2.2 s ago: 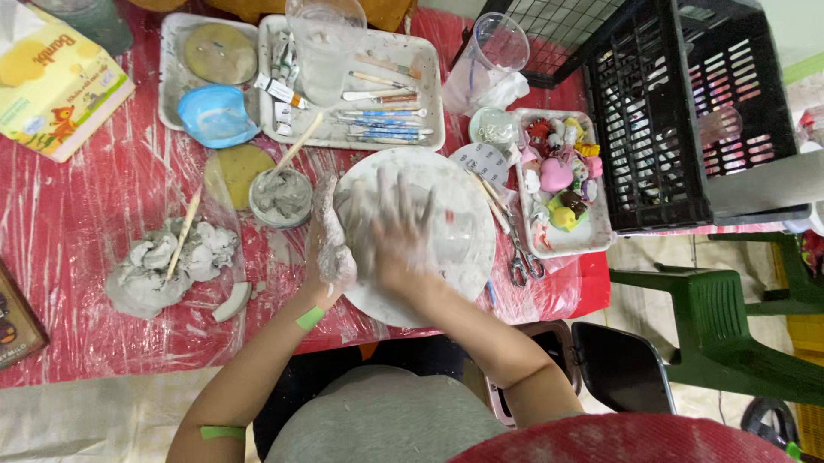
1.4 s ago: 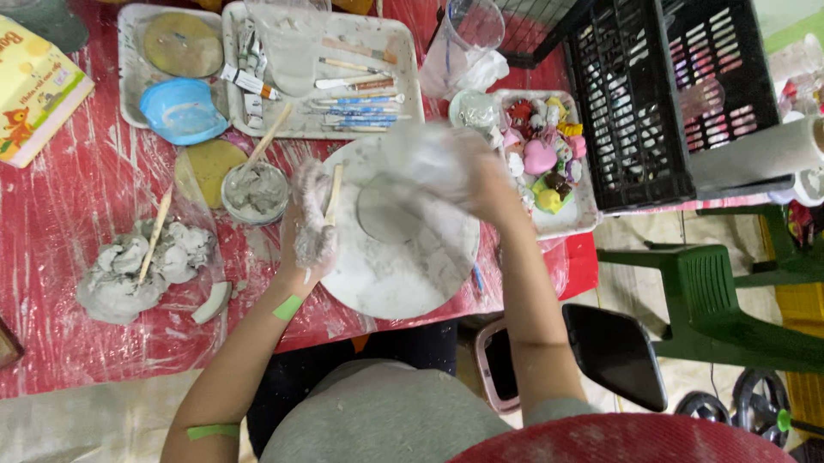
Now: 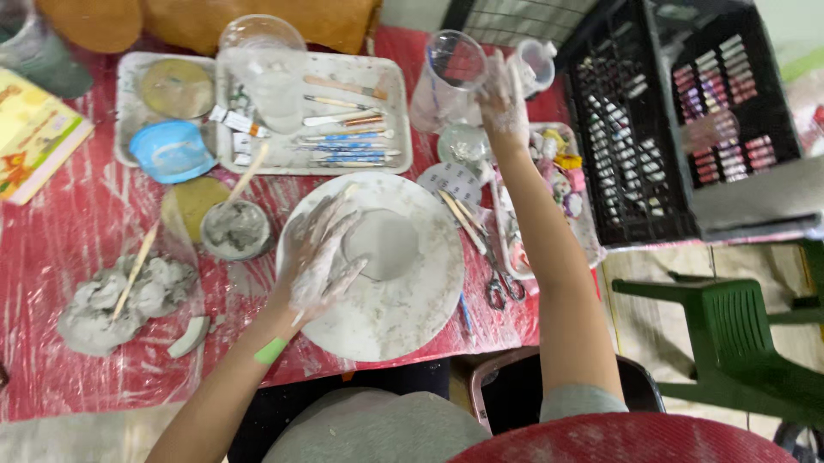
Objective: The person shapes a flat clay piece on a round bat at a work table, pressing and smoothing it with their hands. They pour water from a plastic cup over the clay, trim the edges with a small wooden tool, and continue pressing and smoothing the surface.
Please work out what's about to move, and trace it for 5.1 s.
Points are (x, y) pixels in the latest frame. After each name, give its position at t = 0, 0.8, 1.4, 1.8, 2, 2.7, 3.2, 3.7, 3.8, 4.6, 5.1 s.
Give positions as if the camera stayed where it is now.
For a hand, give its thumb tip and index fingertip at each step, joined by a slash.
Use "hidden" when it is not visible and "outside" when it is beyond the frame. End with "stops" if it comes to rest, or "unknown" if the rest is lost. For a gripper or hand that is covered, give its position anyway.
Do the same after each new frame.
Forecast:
tall clear plastic measuring cup: (525, 72) (497, 85) stops
wooden clay modeling tool: (335, 210) (394, 199) (437, 191) (395, 213) (394, 221) (401, 245) (408, 259) (414, 282) (413, 284) (412, 270) (408, 273)
round white pottery turntable: (371, 266) (371, 266) (371, 266) (371, 266) (376, 263) (391, 256) (397, 254) (398, 254) (397, 254) (403, 258) (393, 255)
flat gray clay disc: (380, 244) (380, 244) (380, 244) (380, 244) (380, 244) (380, 244) (380, 244) (380, 244) (380, 244) (408, 231) (400, 233)
left hand: (361, 265)/(352, 215) (348, 243)/(341, 214) (333, 253)/(325, 223) (339, 238)/(331, 200) (342, 238)/(332, 200) (351, 238)/(346, 203) (353, 230)/(357, 217) (348, 222)/(344, 194) (342, 217)/(348, 188) (378, 176)/(415, 138) (365, 239)/(341, 199)
right hand: (481, 101)/(476, 78) (427, 247)/(420, 221) (423, 186)/(421, 187) (384, 208)/(380, 209) (378, 221)/(375, 217) (391, 233)/(388, 227) (392, 255)/(384, 246) (400, 273)/(392, 267) (400, 276)/(393, 270) (405, 267)/(396, 256) (396, 263)/(391, 256)

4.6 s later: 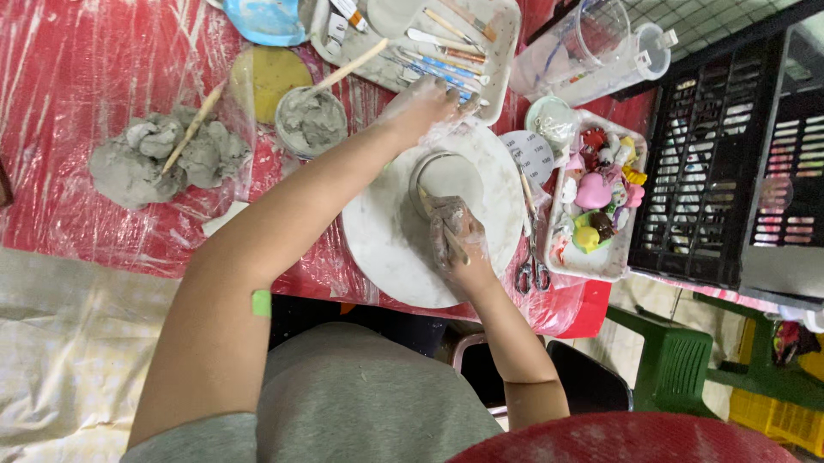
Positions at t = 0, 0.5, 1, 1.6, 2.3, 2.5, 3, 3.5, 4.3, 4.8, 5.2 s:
wooden clay modeling tool: (444, 226) (438, 228) (445, 230) (444, 247) (580, 274) (514, 199) (484, 187) (484, 192) (481, 173) (487, 184) (483, 178)
round white pottery turntable: (433, 212) (429, 206) (429, 205) (428, 209) (422, 204) (414, 201) stops
flat gray clay disc: (448, 186) (444, 186) (452, 192) (454, 201) (447, 210) (443, 209) stops
left hand: (435, 119)/(490, 94) (406, 179)/(398, 129) (400, 166)/(430, 121) (414, 142)/(465, 110) (418, 143)/(450, 113) (398, 199)/(408, 163) (395, 201)/(411, 172) (395, 228)/(415, 178) (384, 214)/(410, 178) (388, 213)/(413, 175) (388, 205)/(410, 181)
right hand: (437, 221)/(433, 208) (429, 215)/(427, 206) (439, 216)/(439, 205) (440, 235)/(444, 223) (575, 264)/(546, 257) (498, 206)/(496, 193) (470, 195)/(475, 187) (472, 206)/(476, 192) (459, 173)/(469, 154) (468, 190)/(472, 168) (466, 186)/(469, 163)

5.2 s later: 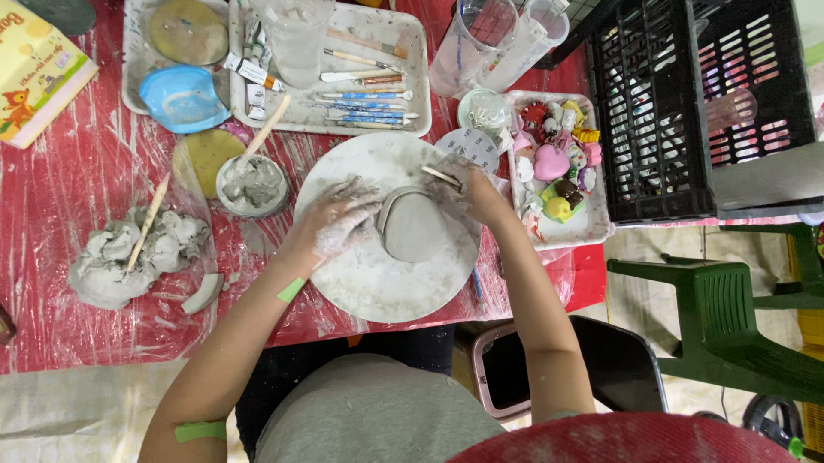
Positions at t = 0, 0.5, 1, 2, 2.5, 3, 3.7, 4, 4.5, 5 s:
wooden clay modeling tool: (452, 181) (469, 185) (483, 252) (480, 272) (469, 264) (485, 249) (429, 214) (423, 175) (478, 192) (461, 169)
flat gray clay disc: (415, 226) (415, 226) (403, 237) (399, 241) stops
thin curved clay strip: (393, 195) (393, 195) (393, 195) (393, 195) (393, 195) (398, 209) (391, 204) (374, 177) hidden hidden
left hand: (369, 234)/(381, 205) (362, 227)/(374, 208) (369, 232)/(381, 205) (365, 220)/(377, 186) (366, 223)/(382, 187) (367, 218)/(382, 188) (372, 213)/(384, 183) (381, 189)/(387, 168) (157, 233)/(153, 207) (266, 215)/(260, 192)
right hand: (439, 193)/(434, 171) (462, 187)/(454, 173) (498, 251)/(489, 257) (481, 277)/(481, 278) (467, 270)/(465, 268) (490, 253)/(489, 254) (438, 219)/(434, 216) (432, 174)/(428, 172) (472, 172)/(475, 158) (467, 209)/(461, 185)

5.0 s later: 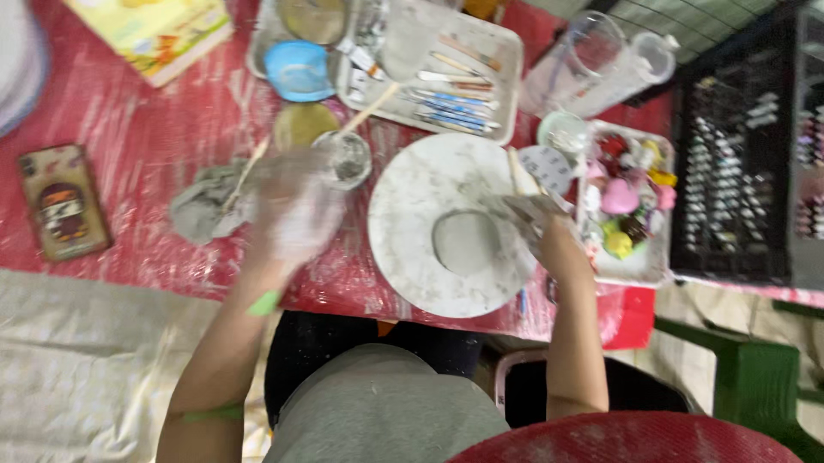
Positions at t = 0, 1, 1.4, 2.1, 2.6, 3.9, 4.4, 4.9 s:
wooden clay modeling tool: (520, 186) (489, 163) (471, 136) (483, 291) (490, 269) (483, 265) (474, 264) (468, 269)
round white pottery turntable: (456, 224) (450, 223) (453, 218) (436, 222) (433, 224) (427, 224) stops
flat gray clay disc: (466, 242) (472, 234) (478, 224) (464, 226) (457, 214) (455, 221) (454, 223) (455, 229)
left hand: (336, 190)/(338, 166) (323, 173)/(324, 163) (222, 198)/(218, 172) (421, 270)/(437, 201) (426, 229)/(441, 189) (419, 222)/(448, 190) (433, 232)/(440, 184) (434, 227)/(454, 186)
right hand: (517, 226)/(516, 202) (529, 216)/(536, 198) (481, 146)/(482, 126) (496, 296)/(508, 291) (507, 292)/(506, 273) (498, 279)/(482, 256) (492, 284)/(475, 265) (495, 290)/(482, 273)

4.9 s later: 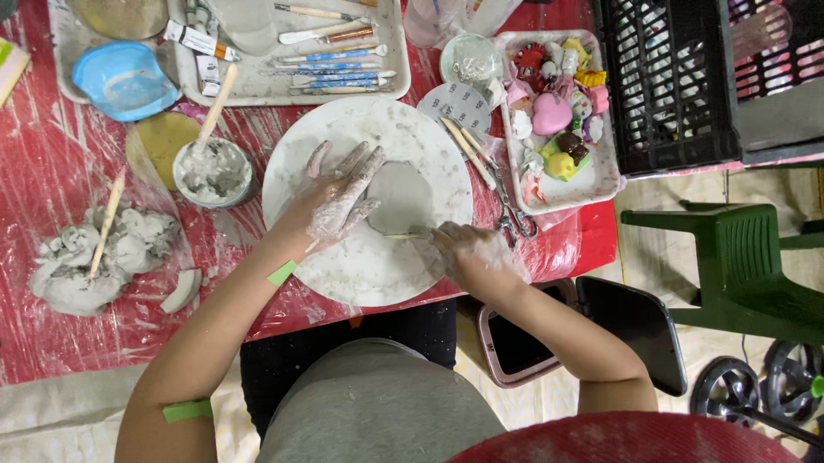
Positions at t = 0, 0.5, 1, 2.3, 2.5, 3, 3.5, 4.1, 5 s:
wooden clay modeling tool: (422, 235) (431, 237) (446, 232) (428, 198) (448, 192) (398, 188) (417, 165) (431, 168) (406, 238)
round white pottery turntable: (368, 201) (367, 200) (370, 199) (380, 200) (383, 199) stops
flat gray clay disc: (398, 198) (398, 204) (397, 209) (395, 222) (397, 220) (387, 219) (384, 215) stops
left hand: (373, 204)/(379, 154) (373, 190)/(386, 151) (362, 219)/(339, 165) (387, 277)/(362, 192) (388, 268)/(358, 178) (358, 243)/(327, 184) (344, 210)/(340, 155) (336, 202)/(342, 153) (336, 199)/(342, 158)
right hand: (456, 249)/(438, 235) (464, 249)/(441, 237) (474, 232)/(453, 225) (451, 199)/(459, 199) (449, 184)/(443, 180) (434, 205)/(411, 192) (419, 185)/(405, 170) (436, 191)/(421, 177) (437, 254)/(424, 236)

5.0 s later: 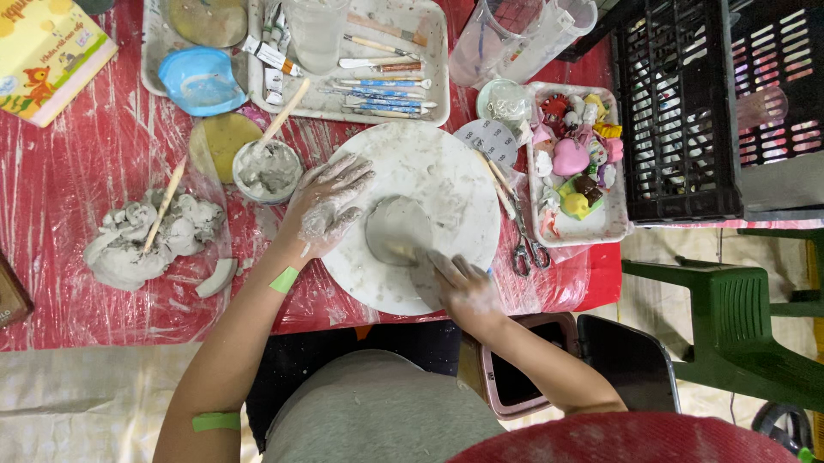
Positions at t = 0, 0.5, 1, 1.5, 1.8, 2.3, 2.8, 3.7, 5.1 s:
wooden clay modeling tool: (418, 257) (422, 198) (435, 185) (447, 173) (418, 182) (444, 176) (469, 170) (439, 273) (440, 244)
flat gray clay disc: (399, 230) (404, 229) (400, 224) (392, 220) (395, 211) (396, 208) (403, 208) (417, 214) (416, 212)
left hand: (360, 211)/(371, 174) (363, 210)/(374, 168) (396, 171)/(414, 148) (382, 191)/(371, 153) (376, 222)/(354, 159) (380, 251)/(366, 148) (393, 262)/(370, 164) (396, 282)/(396, 166) (388, 275)/(403, 164)
right hand: (447, 276)/(437, 257) (445, 201)/(434, 188) (457, 186)/(453, 176) (467, 189)/(450, 179) (455, 179)/(463, 168) (464, 177)/(468, 174) (478, 179)/(474, 164) (464, 270)/(455, 259) (449, 256)/(453, 239)

